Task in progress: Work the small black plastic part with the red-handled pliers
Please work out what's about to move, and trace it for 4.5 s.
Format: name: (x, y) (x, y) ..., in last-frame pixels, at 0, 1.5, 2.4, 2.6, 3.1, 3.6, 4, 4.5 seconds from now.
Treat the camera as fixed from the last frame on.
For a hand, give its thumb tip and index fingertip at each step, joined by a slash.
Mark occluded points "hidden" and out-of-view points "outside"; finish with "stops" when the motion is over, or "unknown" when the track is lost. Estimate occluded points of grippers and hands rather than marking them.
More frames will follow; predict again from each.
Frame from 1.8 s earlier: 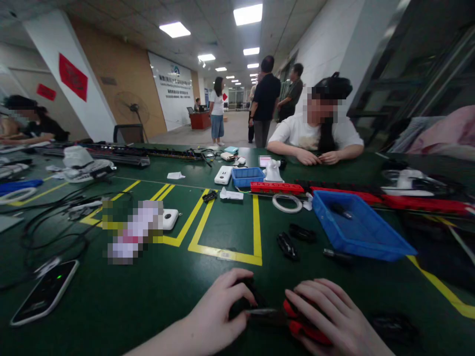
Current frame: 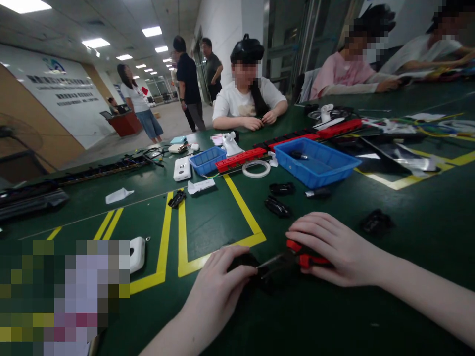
red-handled pliers: (295, 257) (294, 279) (294, 282) (293, 281) (290, 279) (290, 275) (290, 275) (291, 266)
small black plastic part: (252, 271) (252, 302) (252, 313) (253, 311) (253, 302) (254, 300) (255, 300) (260, 298)
left hand: (241, 274)/(258, 271) (258, 313)/(264, 289) (268, 333)/(269, 274) (269, 335)/(267, 276) (268, 324)/(259, 260) (249, 310)/(263, 262) (264, 317)/(265, 271) (266, 321)/(264, 272)
right hand: (303, 260)/(286, 235) (303, 282)/(281, 256) (302, 285)/(283, 263) (302, 283)/(283, 263) (298, 280)/(275, 260) (296, 279)/(278, 259) (297, 280)/(275, 258) (296, 274)/(280, 251)

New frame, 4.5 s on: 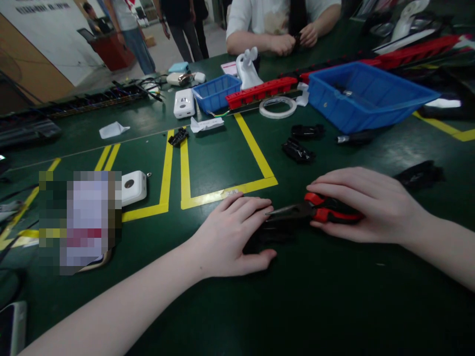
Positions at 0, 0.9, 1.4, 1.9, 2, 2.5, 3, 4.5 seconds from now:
red-handled pliers: (313, 209) (313, 205) (315, 207) (315, 210) (318, 209) (322, 212) (328, 207) (298, 244)
small black plastic part: (270, 233) (272, 234) (275, 233) (266, 228) (260, 229) (261, 287) (250, 292) (260, 307)
left hand: (274, 252)/(278, 212) (271, 243)/(279, 218) (275, 243)/(275, 223) (264, 236)/(266, 221) (259, 239)/(261, 222) (258, 301)/(255, 276) (250, 304)/(250, 278) (266, 327)/(257, 295)
right hand: (315, 217)/(305, 192) (313, 213)/(305, 188) (319, 218)/(310, 190) (319, 222)/(314, 195) (321, 221)/(318, 195) (324, 223)/(325, 199) (333, 216)/(326, 186) (292, 264)/(302, 231)

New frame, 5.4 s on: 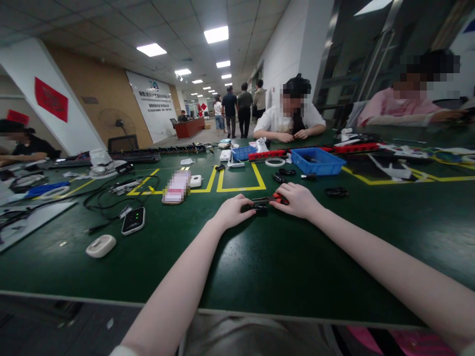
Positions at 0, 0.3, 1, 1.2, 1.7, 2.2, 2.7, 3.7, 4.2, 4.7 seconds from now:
left hand: (255, 211)/(255, 206) (256, 211)/(256, 206) (253, 211)/(254, 206) (253, 211)/(255, 205) (253, 211)/(256, 201) (254, 211)/(257, 201) (255, 211)/(256, 202) (245, 206)/(257, 202) (260, 216)/(259, 202) (258, 215)/(259, 201)

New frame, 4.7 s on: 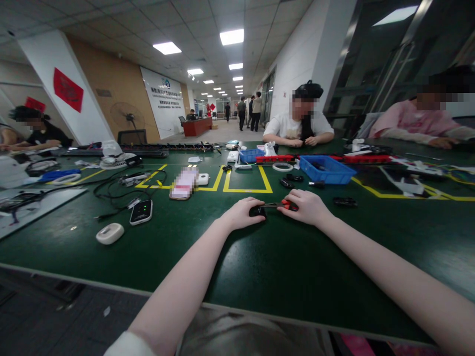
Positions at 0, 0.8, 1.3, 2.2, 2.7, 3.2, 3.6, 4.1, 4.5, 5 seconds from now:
left hand: (264, 218)/(266, 204) (266, 218)/(267, 205) (257, 213)/(266, 208) stops

